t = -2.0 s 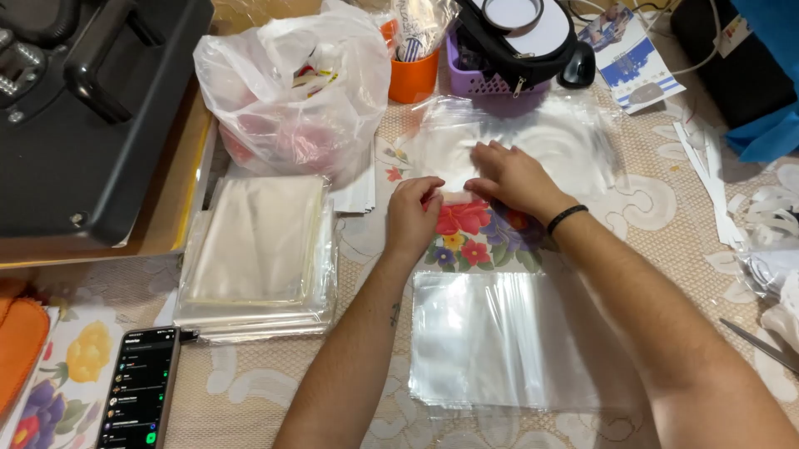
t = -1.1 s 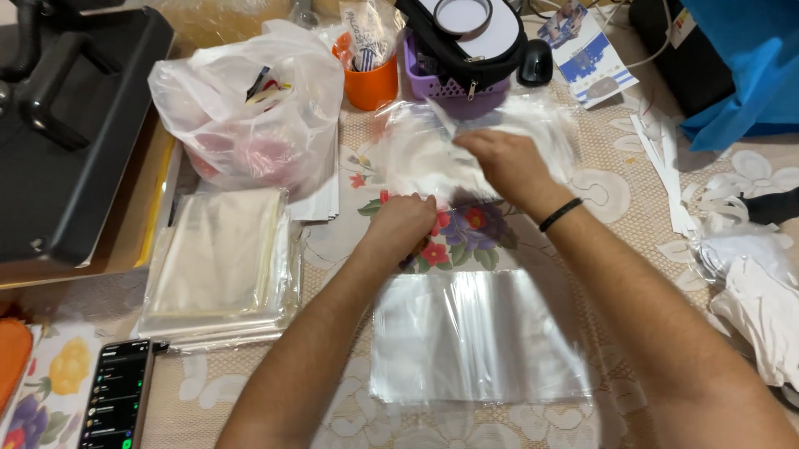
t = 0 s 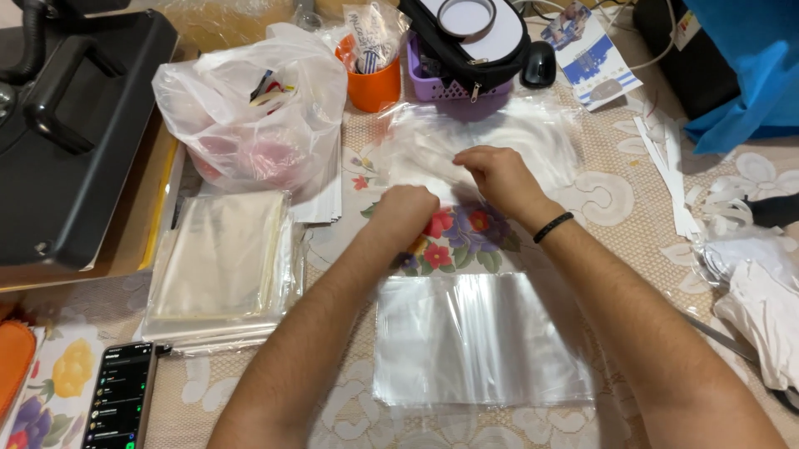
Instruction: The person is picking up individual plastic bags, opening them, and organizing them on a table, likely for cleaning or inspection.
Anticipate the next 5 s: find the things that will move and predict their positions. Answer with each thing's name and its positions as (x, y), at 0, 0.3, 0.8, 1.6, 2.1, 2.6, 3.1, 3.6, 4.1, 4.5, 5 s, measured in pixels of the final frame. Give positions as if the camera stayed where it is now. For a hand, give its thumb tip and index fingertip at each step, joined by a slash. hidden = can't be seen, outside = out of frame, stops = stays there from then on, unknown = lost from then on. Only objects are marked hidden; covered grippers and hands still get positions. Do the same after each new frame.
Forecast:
clear plastic bag: (474, 156) (479, 158) (474, 122) (476, 164) (477, 119) (507, 135) (481, 332) (483, 330) (479, 327) (481, 331) (480, 334)
left hand: (420, 216)/(422, 218) (424, 166)/(428, 173) (415, 221)/(424, 210) (419, 177)/(428, 165) (434, 154)/(398, 111) (444, 207)/(451, 180) (503, 380)/(506, 354) (505, 383)/(551, 351) (496, 385)/(472, 309) (414, 274)/(423, 261) (379, 199)/(376, 175)
right hand: (470, 162)/(453, 162) (458, 167)/(446, 153) (498, 124)/(481, 123) (455, 182)/(454, 182) (512, 108)/(510, 98) (575, 154)/(626, 22) (575, 270)/(541, 264) (585, 299)/(566, 307) (584, 341)/(611, 283) (493, 415)/(486, 379) (410, 209)/(409, 175)

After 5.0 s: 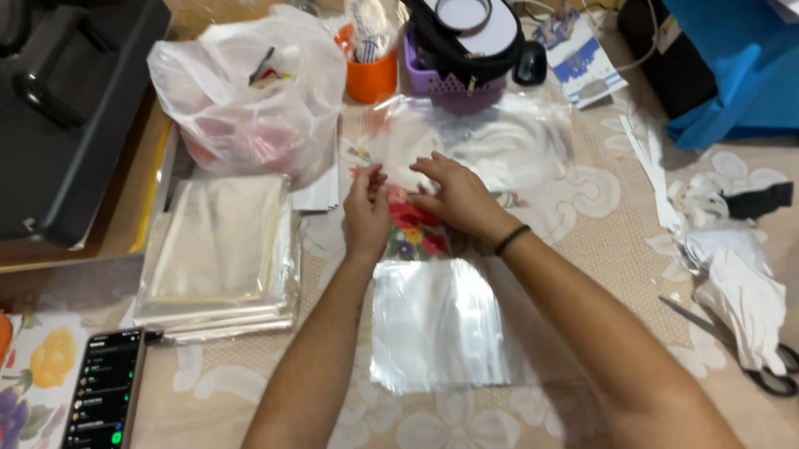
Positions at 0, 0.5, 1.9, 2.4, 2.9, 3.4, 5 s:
clear plastic bag: (481, 147) (467, 144) (496, 151) (480, 150) (497, 185) (574, 68) hidden
left hand: (383, 190)/(381, 166) (389, 190)/(390, 176) (456, 122)/(448, 156) (419, 165)/(427, 168) (431, 164)/(431, 163) (424, 218)/(423, 210) (428, 165)/(416, 132)
right hand: (413, 201)/(412, 167) (430, 153)/(430, 153) (472, 184)/(475, 172) (533, 118)/(552, 113) (451, 221)/(444, 182) (632, 33)/(626, 52) unknown

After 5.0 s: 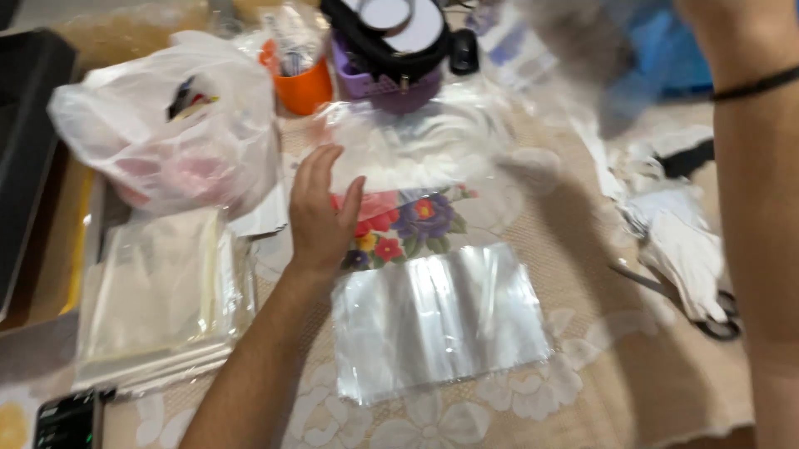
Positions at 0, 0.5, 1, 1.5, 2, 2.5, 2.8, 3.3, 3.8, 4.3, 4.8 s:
clear plastic bag: hidden hidden (565, 105) (494, 83) (414, 174) (401, 125) (504, 58) (412, 162) (414, 162) (400, 173) (399, 181)
left hand: (356, 182)/(337, 152) (409, 174)/(400, 149) (422, 199)/(409, 173) (362, 248)/(364, 234) (363, 224)/(368, 229) (342, 192)/(338, 177) (343, 213)/(352, 200) (345, 208)/(349, 205) (353, 202)/(353, 204) (357, 203)/(355, 205) (264, 184)/(307, 204)

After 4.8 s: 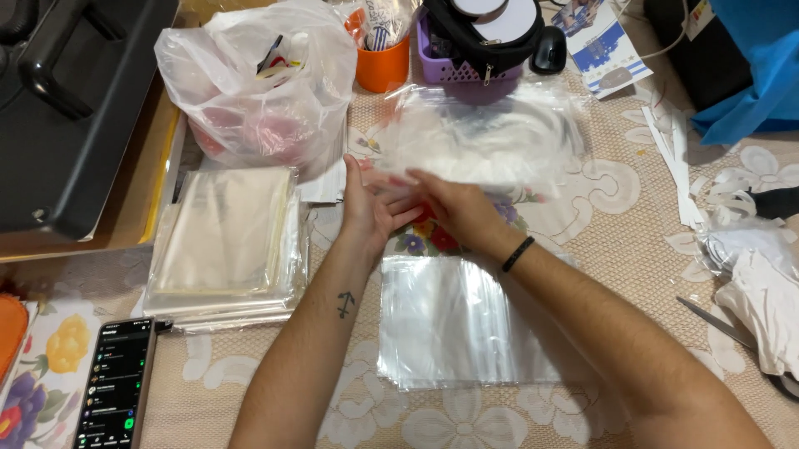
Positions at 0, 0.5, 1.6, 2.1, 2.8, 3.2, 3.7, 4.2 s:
clear plastic bag: (474, 168) (469, 197) (465, 196) (486, 168) (490, 150) (496, 297) (488, 316) (496, 315)
left hand: (345, 150)/(373, 178) (383, 190)/(389, 189) (426, 185)/(409, 178) (437, 158)/(432, 148) (430, 163)/(434, 158) (417, 290)/(416, 266) (415, 328)/(385, 275) (514, 256)/(489, 241)
right hand: (427, 201)/(411, 170) (434, 236)/(423, 205) (537, 161)/(551, 147) (546, 168)/(576, 128) (553, 169)/(549, 160) (565, 281)/(558, 271) (562, 303)/(582, 263) (471, 401)/(465, 368)

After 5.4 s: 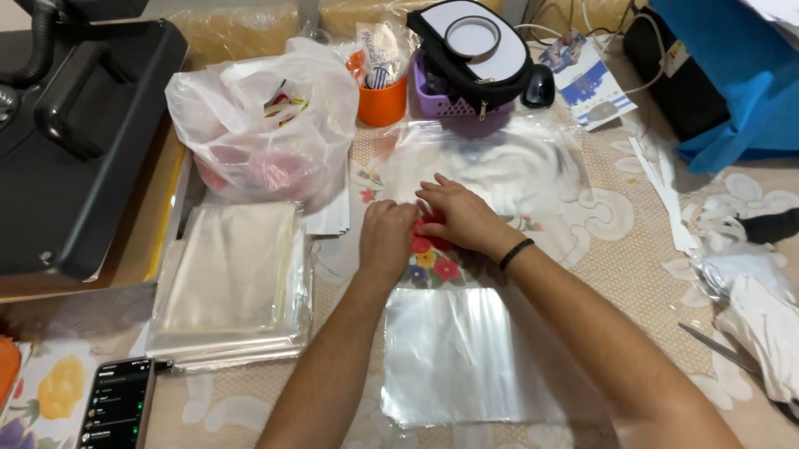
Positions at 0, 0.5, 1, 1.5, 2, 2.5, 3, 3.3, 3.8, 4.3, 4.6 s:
clear plastic bag: (484, 172) (484, 170) (486, 184) (480, 164) (485, 182) (477, 151) (577, 53) (486, 177) stops
left hand: (414, 218)/(413, 215) (418, 221)/(415, 210) (428, 198)/(430, 191) (436, 254)/(434, 232) (428, 229)/(431, 232) (428, 209)/(418, 179) (416, 239)/(426, 232) (419, 230)/(422, 232) (426, 210)/(425, 211) (425, 209)/(429, 206) (429, 196)/(433, 194)
right hand: (418, 228)/(415, 198) (425, 221)/(425, 211) (439, 199)/(434, 193) (488, 136)/(488, 131) (467, 199)/(446, 198) (531, 124)/(522, 126) (577, 69)/(569, 80) (453, 188)/(452, 188) (450, 203)/(452, 193) (452, 202)/(452, 178) (451, 202)/(448, 170)

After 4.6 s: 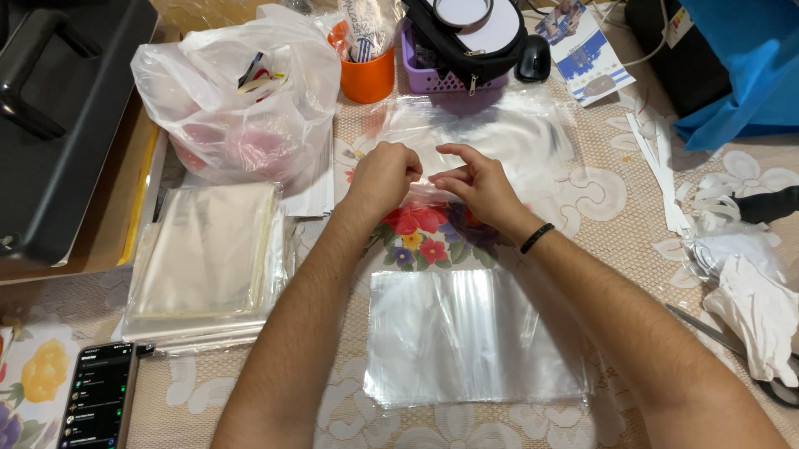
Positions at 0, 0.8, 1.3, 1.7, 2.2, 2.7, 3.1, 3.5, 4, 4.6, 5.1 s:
clear plastic bag: (477, 162) (475, 166) (476, 164) (476, 139) (474, 152) (479, 162) (472, 130) (474, 131) (472, 170) stops
left hand: (415, 178)/(419, 177) (414, 184)/(415, 180) (424, 168)/(426, 163) (413, 217)/(418, 211) (405, 194)/(411, 190) (412, 170)/(409, 176) (411, 188)/(405, 177) (414, 216)/(421, 219) (414, 193)/(409, 195) (415, 186)/(415, 185) (417, 188)/(425, 148)
right hand: (436, 185)/(434, 151) (440, 194)/(433, 156) (439, 186)/(438, 144) (492, 126)/(513, 96) (462, 157)/(478, 142) (445, 181)/(446, 157) (506, 129)/(530, 103) (482, 139)/(487, 123) (440, 188)/(439, 162) (451, 195)/(449, 165) (451, 185)/(451, 158)

